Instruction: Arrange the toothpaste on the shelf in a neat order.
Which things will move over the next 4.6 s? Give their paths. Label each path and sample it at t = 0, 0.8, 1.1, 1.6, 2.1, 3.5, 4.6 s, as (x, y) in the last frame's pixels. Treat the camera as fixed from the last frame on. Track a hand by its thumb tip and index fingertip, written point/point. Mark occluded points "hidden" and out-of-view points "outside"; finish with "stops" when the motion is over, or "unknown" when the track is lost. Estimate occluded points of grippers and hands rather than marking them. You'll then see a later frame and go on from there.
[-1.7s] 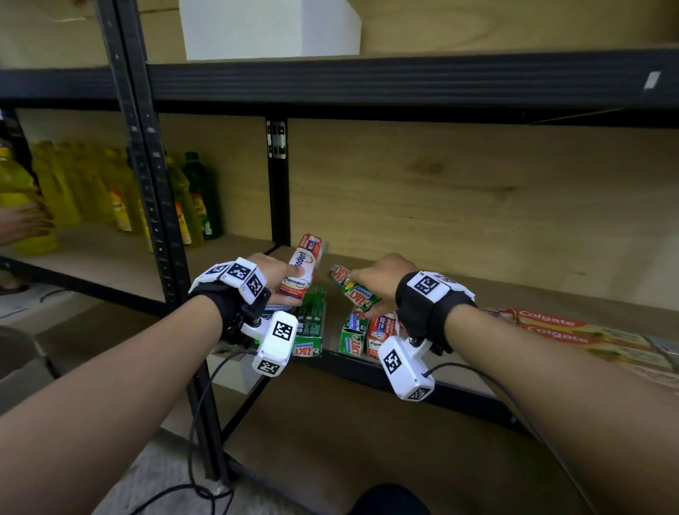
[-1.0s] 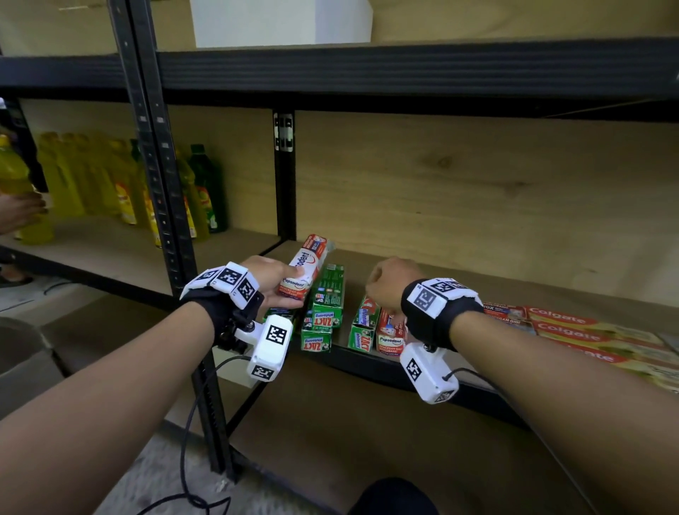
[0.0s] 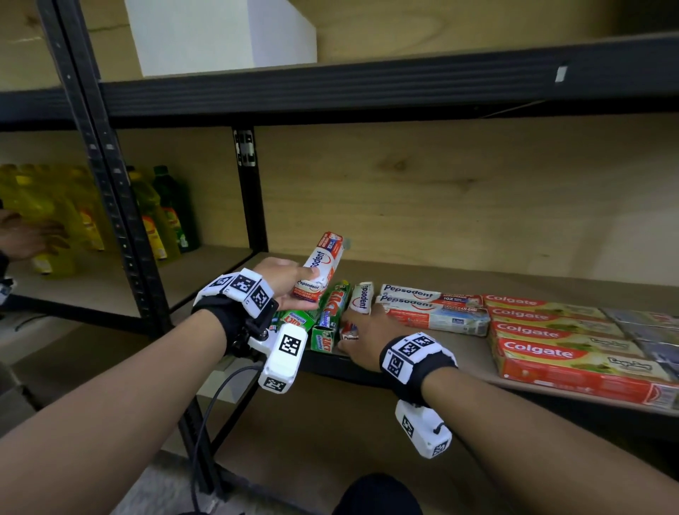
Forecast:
red and white Pepsodent toothpaste box: (320, 265) (338, 269) (338, 269) (358, 269) (400, 286) (423, 345) (436, 350)
red and white Pepsodent toothpaste box: (358, 307) (357, 309) (384, 336) (400, 325) (428, 328) stops
left hand: (320, 275)/(316, 278) (339, 279)/(332, 281) (339, 278)/(332, 279) (351, 285)/(349, 271) (363, 284)/(376, 281) (383, 354)/(384, 305) (413, 348)/(417, 326)
right hand: (341, 342)/(343, 315) (342, 345)/(352, 340) (393, 370)/(409, 356) (452, 345)/(447, 331) (453, 299)/(425, 251) (476, 356)/(453, 328) (444, 301)/(441, 292)

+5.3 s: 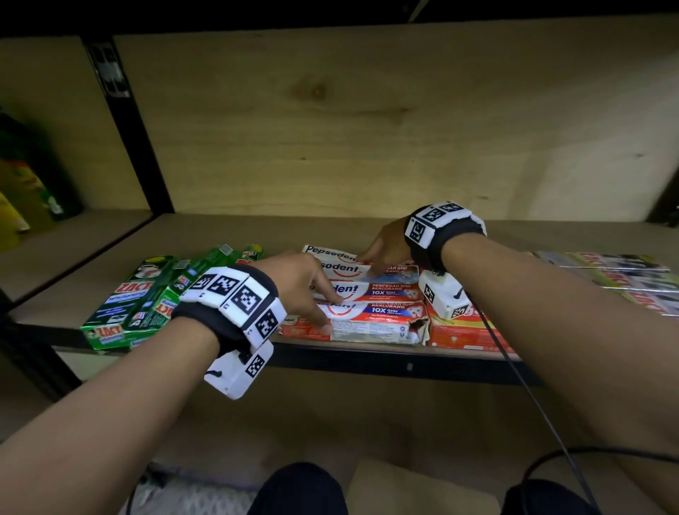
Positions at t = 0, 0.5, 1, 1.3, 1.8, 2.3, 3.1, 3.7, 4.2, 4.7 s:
green Zact toothpaste box: (193, 282) (193, 282) (193, 282) (180, 289) (190, 288) (167, 273) (135, 268) (128, 270) (128, 265) (136, 257)
green Zact toothpaste box: (244, 255) (244, 255) (244, 255) (223, 296) (234, 311) (238, 265) (228, 284) (245, 252) (245, 257) (245, 262)
left hand: (335, 328)/(343, 300) (333, 327)/(342, 301) (219, 261)/(222, 249) (192, 283)/(182, 262) (198, 289)/(190, 283) (169, 282)/(166, 281) (135, 277)/(137, 274) (131, 275)/(136, 273) (130, 275)/(137, 274) (129, 271)/(138, 261)
right hand: (366, 272)/(360, 255) (362, 270)/(354, 259) (301, 254)/(308, 250) (230, 268)/(247, 264) (211, 299)/(232, 282) (236, 269)/(246, 262) (208, 289)/(242, 276) (249, 251)/(263, 239) unknown

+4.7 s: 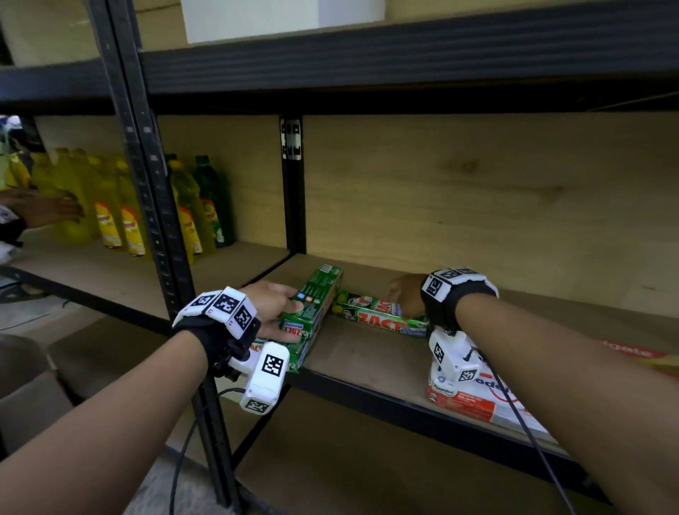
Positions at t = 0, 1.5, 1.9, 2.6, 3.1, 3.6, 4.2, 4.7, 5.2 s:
green Zact toothpaste box: (312, 298) (388, 320) (382, 332) (390, 329) (388, 330) (373, 331) stops
green Zact toothpaste box: (302, 342) (302, 342) (302, 342) (302, 342) (302, 342) (302, 342) (285, 335) (320, 311) (361, 334)
green Zact toothpaste box: hidden hidden hidden hidden hidden (265, 327) (265, 328) (271, 328) (288, 347)
left hand: (301, 309)/(303, 300) (350, 324)/(333, 291) (329, 322)/(327, 299) (341, 302)/(347, 287) (328, 319)/(339, 294) (264, 319)/(254, 304) (258, 363)/(262, 323) (243, 380)/(274, 313) (276, 366)/(290, 337)
right hand: (402, 308)/(389, 288) (427, 338)/(411, 302) (415, 346)/(398, 317) (424, 336)/(410, 310) (423, 335)/(418, 311) (340, 328)/(339, 306) (287, 371)/(281, 310) (339, 296)/(340, 281) (386, 345)/(393, 313)

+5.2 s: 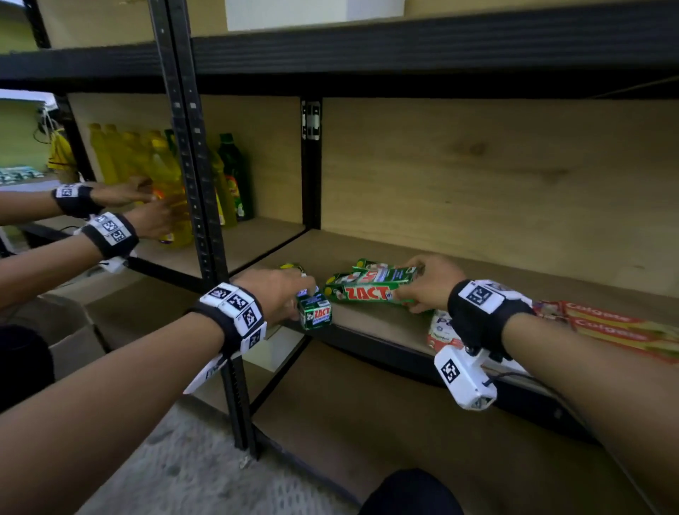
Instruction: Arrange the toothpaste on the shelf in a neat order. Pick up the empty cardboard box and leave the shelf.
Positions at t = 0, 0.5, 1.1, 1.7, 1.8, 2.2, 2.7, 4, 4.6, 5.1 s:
green Zact toothpaste box: (371, 285) (382, 299) (387, 300) (390, 287) stops
green Zact toothpaste box: (307, 298) (333, 305) (331, 303) (383, 315) (384, 314) (389, 315) (391, 316) hidden hidden (405, 259)
left hand: (297, 312)/(309, 290) (334, 315)/(343, 287) (318, 306)/(319, 265) (366, 322)/(365, 280) (368, 324)/(369, 285) (368, 325)/(374, 287) (370, 327)/(376, 289) (538, 362)/(521, 354) (547, 347)/(534, 341) (609, 340)/(565, 348)
right hand: (393, 296)/(400, 272) (404, 314)/(416, 293) (411, 313)/(407, 294) (400, 282)/(404, 273) (399, 282)/(401, 271) (399, 284)/(400, 274) (401, 286)/(399, 275) (596, 363)/(590, 377) (631, 351)/(587, 357) outside/(678, 386)

